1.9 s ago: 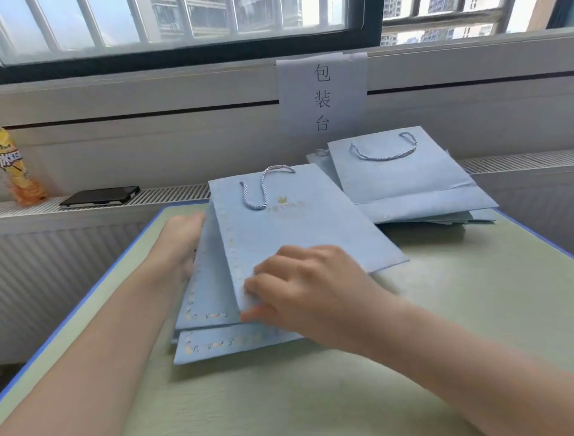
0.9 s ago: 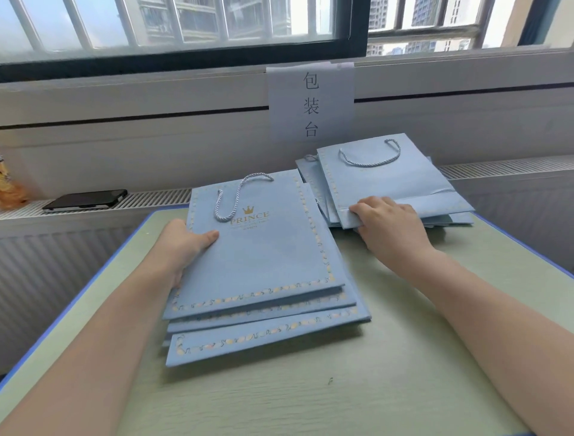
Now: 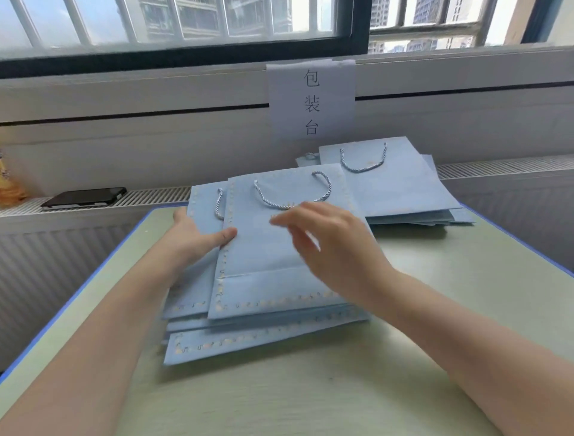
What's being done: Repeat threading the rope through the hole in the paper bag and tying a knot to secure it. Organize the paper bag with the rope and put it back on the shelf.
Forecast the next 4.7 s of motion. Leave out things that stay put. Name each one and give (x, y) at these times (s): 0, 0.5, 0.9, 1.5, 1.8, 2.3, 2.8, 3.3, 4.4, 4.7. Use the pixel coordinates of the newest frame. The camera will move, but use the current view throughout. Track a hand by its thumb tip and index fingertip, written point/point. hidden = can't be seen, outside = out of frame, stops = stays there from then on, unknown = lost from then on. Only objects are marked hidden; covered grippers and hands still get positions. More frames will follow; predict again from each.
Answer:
stack of light blue paper bags: (260, 274) (261, 268) (261, 267) (259, 266) (259, 268) (261, 259) (248, 136) (294, 178) (303, 170) (302, 174)
creased light blue paper bag: (280, 243) (263, 246) (262, 246) (258, 246) (222, 305) (251, 308) hidden hidden hidden hidden
light blue paper bag: (387, 178) (379, 179) (381, 179) (329, 159) (272, 221) (257, 226) (244, 102) (288, 169) (309, 159) (309, 170)
left hand: (244, 223)/(206, 216) (203, 234)/(208, 211) (225, 222)/(210, 214) (216, 225)/(207, 213) (200, 200)/(217, 222) (214, 213)/(220, 231) (155, 127)/(156, 132) (220, 195)/(198, 150) (263, 221)/(202, 140) (262, 217)/(205, 148)
right hand: (293, 226)/(272, 220) (360, 221)/(372, 210) (381, 217)/(382, 224) (352, 163)/(346, 177) (268, 255)/(267, 260) (301, 233)/(322, 241) (324, 174)/(325, 148) (355, 165)/(373, 125) (437, 10)/(412, 22) (374, 150)/(364, 127)

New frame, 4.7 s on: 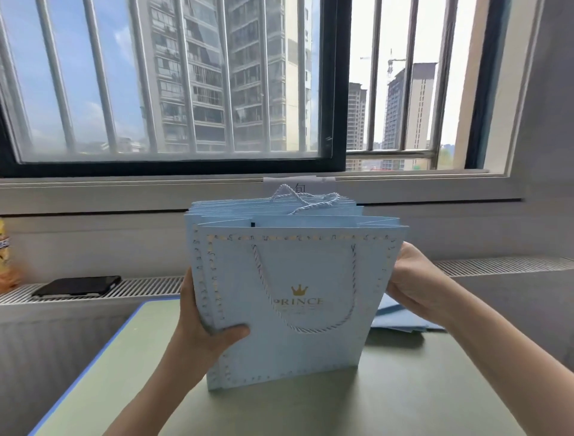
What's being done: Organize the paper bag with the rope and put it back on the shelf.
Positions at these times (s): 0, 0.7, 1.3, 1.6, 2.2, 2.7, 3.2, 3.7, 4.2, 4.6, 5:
stack of light blue paper bags: (289, 292) (289, 292) (297, 288) (302, 288) (301, 288) (296, 288) stops
light blue paper bag: (294, 303) (296, 299) (305, 306) (309, 315) (311, 303) (308, 300) (310, 303) (312, 310) (314, 304) (312, 303) (302, 300)
left hand: (252, 328)/(209, 269) (252, 335)/(212, 266) (261, 336)/(215, 270) (259, 339)/(219, 275) (254, 333)/(212, 269) (253, 329)/(208, 267) (252, 334)/(210, 267) (253, 334)/(212, 268) (257, 330)/(212, 266) (255, 329)/(206, 266) (254, 336)/(213, 276)
right hand: (348, 276)/(340, 254) (317, 197)/(318, 202) (340, 212)/(328, 218) (327, 232)/(347, 248) (321, 195)/(329, 210) (316, 214)/(339, 226) (320, 215)/(318, 227) (332, 208)/(328, 233) (341, 202)/(344, 202) (351, 214)/(356, 222) (329, 223)/(341, 239)

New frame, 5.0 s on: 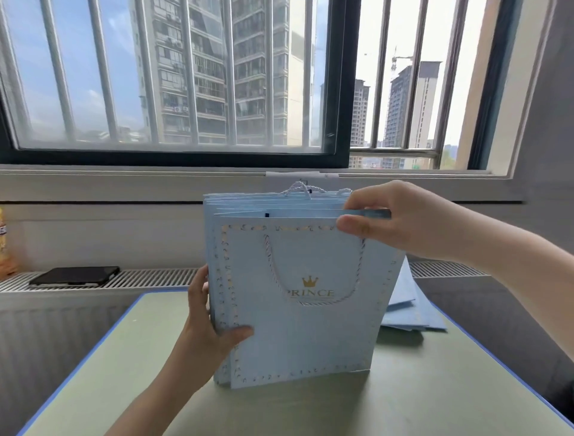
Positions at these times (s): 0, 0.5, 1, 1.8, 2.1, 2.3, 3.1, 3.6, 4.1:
stack of light blue paper bags: (300, 288) (307, 283) (318, 281) stops
light blue paper bag: (307, 297) (319, 306) (333, 320) (333, 313) (331, 308) (334, 317) (335, 318) (332, 309) (334, 312)
left hand: (256, 331)/(216, 270) (264, 337)/(220, 268) (269, 351)/(230, 268) (269, 347)/(228, 265) (268, 345)/(227, 267) (268, 345)/(228, 273) (271, 348)/(234, 272) stops
right hand: (339, 220)/(349, 236) (320, 211)/(343, 233) (313, 209)/(319, 217) (357, 182)/(348, 189) (355, 189)/(345, 189) (341, 195)/(336, 194) (307, 172)/(327, 206) (334, 195)/(334, 204) (336, 201)/(331, 195)

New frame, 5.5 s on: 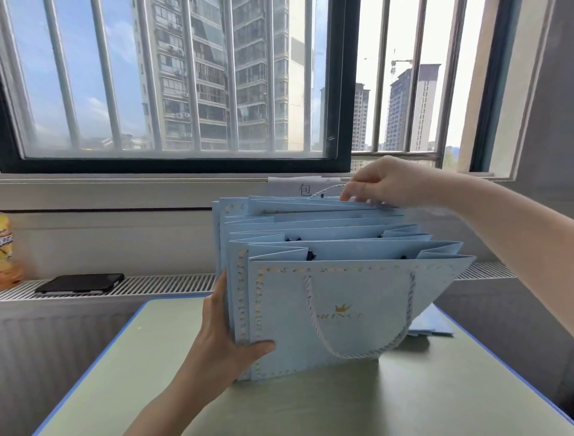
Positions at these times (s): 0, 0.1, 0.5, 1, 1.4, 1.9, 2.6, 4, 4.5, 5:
stack of light blue paper bags: (323, 284) (323, 288) (325, 286) (299, 288) (294, 296) (288, 306) (266, 292) (212, 339) stops
light blue paper bag: (337, 316) (339, 321) (341, 318) (306, 291) (298, 301) (290, 309) (267, 292) (219, 329) stops
stack of light blue paper bags: (430, 323) (430, 323) (430, 323) (430, 323) (430, 323) (430, 323) (430, 323) (368, 287) (385, 294) (419, 287)
light blue paper bag: hidden hidden hidden (404, 290) (404, 290) (404, 290) (404, 290) (364, 279) (387, 287) (430, 278)
left hand: (270, 344)/(235, 272) (271, 347)/(237, 276) (270, 344)/(234, 271) (262, 324)/(246, 291) (261, 337)/(239, 276) (256, 309)/(223, 277) (233, 327)/(227, 293) (328, 284)/(320, 297) (362, 282)/(334, 284) (378, 284)/(364, 285)
right hand: (339, 187)/(338, 201) (333, 194)/(327, 205) (317, 186)/(327, 218) (416, 222)/(377, 217) (339, 287)/(321, 270) (329, 294)/(329, 266) (308, 318)/(312, 299) (403, 297)/(415, 300) (411, 294)/(433, 305) (451, 307)/(437, 312)

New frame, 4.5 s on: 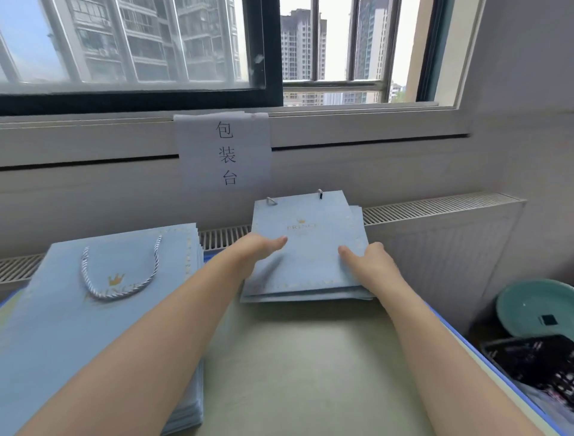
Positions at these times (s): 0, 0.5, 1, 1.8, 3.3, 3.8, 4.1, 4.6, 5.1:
stack of light blue paper bags: (307, 250) (329, 241) (384, 302) (369, 314) (334, 350) stops
light blue paper bag: (303, 243) (332, 233) (437, 388) (404, 376) (340, 342) (341, 337) (337, 335) (330, 329) (335, 326)
twisted blue-white rope handle: hidden (320, 125) (330, 421) (286, 342) (325, 233) (353, 262) (341, 267) (331, 275) (342, 263)
left hand: (286, 236)/(259, 242) (288, 241)/(279, 243) (296, 331)/(261, 228) (285, 231)/(256, 212) (285, 240)/(295, 248) (324, 252)/(309, 242) (320, 247)/(311, 234) (321, 216)/(313, 217) (325, 214)/(321, 212)
right hand: (341, 244)/(366, 252) (373, 258)/(361, 264) (447, 329)/(403, 265) (420, 274)/(409, 243) (367, 217)/(370, 223) (372, 220)/(363, 232) (338, 230)/(342, 229) (339, 229)/(336, 233) (332, 225)/(338, 220)

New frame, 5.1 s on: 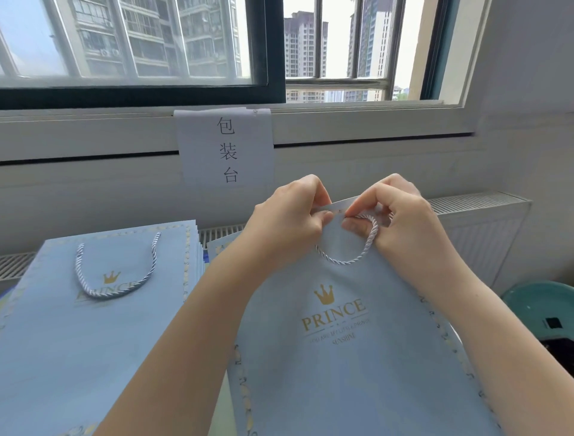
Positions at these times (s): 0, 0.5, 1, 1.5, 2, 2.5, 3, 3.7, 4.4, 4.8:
stack of light blue paper bags: (348, 346) (348, 346) (348, 346) (348, 346) (348, 346) (348, 346) (348, 346) (348, 346) (368, 376) (372, 398)
light blue paper bag: (345, 328) (339, 332) (334, 339) (332, 343) (334, 344) (329, 354) (330, 357) (335, 352) (356, 341) (352, 347)
twisted blue-white rope handle: (350, 262) (337, 268) (334, 275) (329, 264) (330, 267) (317, 282) (323, 318) (326, 335) (332, 290) (332, 290)
left hand: (331, 210)/(327, 207) (315, 223)/(330, 226) (309, 230)/(324, 235) (319, 218)/(317, 235) (307, 221)/(317, 236) (307, 257)/(316, 250) (297, 256)/(311, 253) (320, 234)/(318, 252) (292, 272)/(252, 245) (271, 333)/(234, 333)
right hand: (339, 222)/(346, 216) (332, 226)/(338, 210) (327, 228)/(329, 227) (337, 218)/(333, 219) (337, 222)/(329, 218) (318, 237)/(319, 233) (324, 239)/(314, 237) (336, 229)/(346, 239) (374, 256)/(380, 295) (372, 300)/(380, 324)

